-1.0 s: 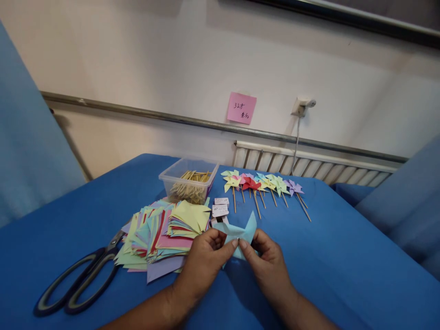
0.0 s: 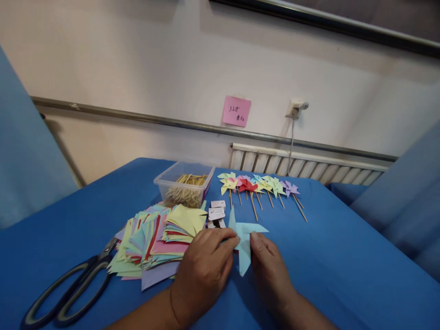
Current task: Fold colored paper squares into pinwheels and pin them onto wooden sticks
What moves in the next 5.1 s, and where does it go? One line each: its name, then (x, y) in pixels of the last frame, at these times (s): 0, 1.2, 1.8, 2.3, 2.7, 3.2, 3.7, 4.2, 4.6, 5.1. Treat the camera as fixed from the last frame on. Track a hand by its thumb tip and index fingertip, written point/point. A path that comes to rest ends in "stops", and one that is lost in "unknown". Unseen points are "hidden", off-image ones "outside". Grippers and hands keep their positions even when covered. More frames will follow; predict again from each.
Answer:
light blue paper pinwheel: (243, 237) (244, 235) (240, 229) (235, 229) (236, 228) (241, 226) (240, 228) (245, 225) (233, 232) (230, 235)
wooden stick: hidden hidden hidden hidden hidden (221, 238) (216, 261) (235, 265) (230, 250) (226, 249)
left hand: (228, 252)/(243, 242) (233, 257)/(244, 243) (217, 229)/(224, 217) unknown
right hand: (250, 236)/(241, 246) (242, 236)/(241, 240) (242, 229)/(243, 240) (240, 228)/(240, 237) (240, 229)/(240, 237) (244, 228)/(244, 238) (242, 231)/(241, 238) (248, 228)/(247, 228) (236, 235)/(229, 240) (233, 239)/(225, 239)

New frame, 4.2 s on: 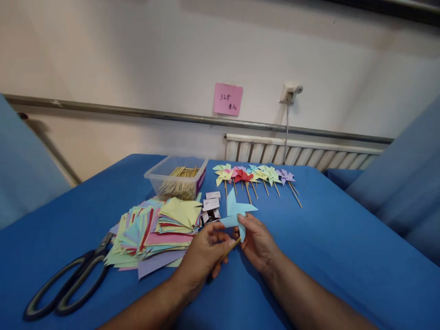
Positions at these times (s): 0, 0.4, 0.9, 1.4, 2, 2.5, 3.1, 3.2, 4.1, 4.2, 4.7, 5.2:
light blue paper pinwheel: (236, 215) (224, 223) (222, 226) (218, 222) (217, 224) stops
wooden stick: (226, 253) (221, 240) (218, 239) (216, 240) (224, 265) (225, 261) (223, 266) stops
left hand: (235, 237)/(229, 229) (227, 225)/(225, 236) (222, 226)/(223, 236) (222, 225)/(219, 236) (218, 226)/(219, 237) (219, 227)/(216, 239) stops
right hand: (239, 217)/(239, 218) (227, 225)/(221, 230) (224, 229)/(217, 230) (221, 241)/(222, 234) (219, 236)/(220, 243) (220, 235)/(223, 246) (217, 238)/(220, 249) (215, 241)/(219, 248) (218, 239)/(220, 246) (218, 240)/(220, 246) (217, 243)/(221, 248) (216, 243)/(221, 248)

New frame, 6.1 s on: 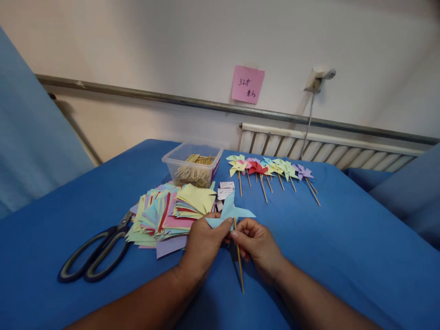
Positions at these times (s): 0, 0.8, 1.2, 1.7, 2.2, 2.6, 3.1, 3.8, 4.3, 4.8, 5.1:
light blue paper pinwheel: (231, 214) (232, 214) (233, 212) (237, 207) (243, 214) (241, 216) (238, 215) (234, 221) (232, 215) (227, 216) (226, 213)
wooden stick: (239, 257) (240, 256) (240, 255) (240, 249) (243, 248) (239, 248) (237, 250) (234, 256) (231, 254) (230, 254) (229, 251)
left hand: (235, 218)/(230, 227) (236, 219)/(231, 228) (236, 222)/(233, 231) (237, 225)/(241, 222) (233, 214)/(230, 202) (232, 212)/(231, 206) (234, 216)/(238, 222) (233, 218)/(233, 228) (232, 215)/(233, 218) (228, 212)/(231, 224) (229, 212)/(231, 223)
right hand: (231, 231)/(238, 237) (232, 229)/(238, 238) (233, 229)/(239, 238) (235, 222)/(242, 233) (239, 221)/(242, 234) (235, 223)/(239, 241) (234, 225)/(235, 239) (230, 231)/(232, 240) (226, 237)/(227, 243) (224, 236)/(224, 240) (223, 236)/(223, 238)

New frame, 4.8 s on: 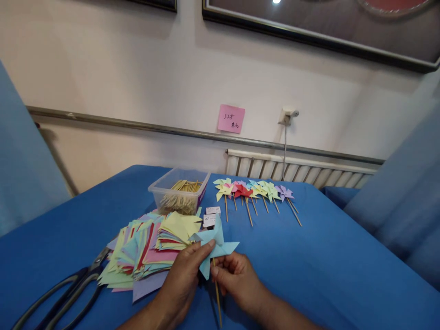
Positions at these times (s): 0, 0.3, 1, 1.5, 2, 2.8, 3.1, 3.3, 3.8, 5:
light blue paper pinwheel: (214, 246) (213, 243) (209, 239) (207, 237) (206, 227) (262, 195) (260, 196) (259, 197) (258, 197) (261, 199)
wooden stick: (217, 289) (216, 286) (210, 278) (209, 279) (210, 270) (266, 210) (264, 209) (262, 211) (261, 211) (264, 216)
left hand: (215, 242)/(218, 254) (215, 242)/(218, 253) (210, 237)/(210, 246) (210, 235)/(205, 250) (211, 235)/(213, 238) (225, 253)/(227, 253) (225, 254)/(227, 254) (225, 254)/(226, 254) (228, 262)/(228, 260) (180, 240)/(182, 223)
right hand: (210, 269)/(211, 273) (209, 268)/(210, 271) (204, 283)/(212, 277) (200, 290)/(210, 282) (203, 277)/(212, 279) (265, 214)/(264, 221) (265, 214)/(265, 220) (264, 214)/(265, 220) (262, 214)/(264, 221) (218, 256)/(221, 266)

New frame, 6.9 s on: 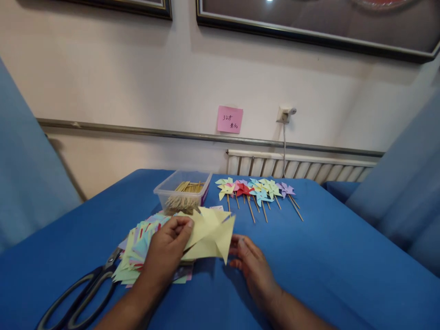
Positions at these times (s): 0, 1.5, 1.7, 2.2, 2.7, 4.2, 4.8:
yellow paper square: (208, 235) (230, 244) (224, 255) (223, 254) (213, 243) (220, 246) (221, 246)
left hand: (196, 223)/(194, 226) (224, 240)/(231, 236) (225, 244)/(231, 239) (224, 244)/(229, 234) (215, 235)/(217, 227) (224, 254)/(229, 233) (227, 254)/(230, 235)
right hand: (238, 241)/(228, 241) (242, 239)/(243, 242) (240, 241)/(240, 248) (241, 241)/(239, 250) (245, 239)/(244, 238) (229, 255)/(233, 264) (229, 256)/(234, 265)

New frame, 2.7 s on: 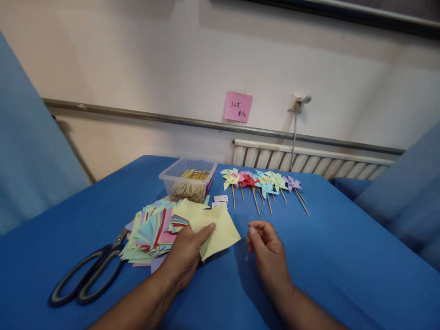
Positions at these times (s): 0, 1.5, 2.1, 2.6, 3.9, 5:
yellow paper square: (216, 230) (223, 234) (224, 234) (223, 234) (235, 240) (219, 228)
left hand: (218, 222)/(221, 215) (227, 242)/(232, 222) (230, 242)/(234, 224) (230, 239)/(233, 224) (236, 242)/(240, 229) (219, 229)/(222, 220)
right hand: (249, 229)/(247, 227) (232, 243)/(236, 252) (232, 244)/(236, 252) (231, 245)/(236, 253) (241, 234)/(241, 226) (242, 237)/(247, 218)

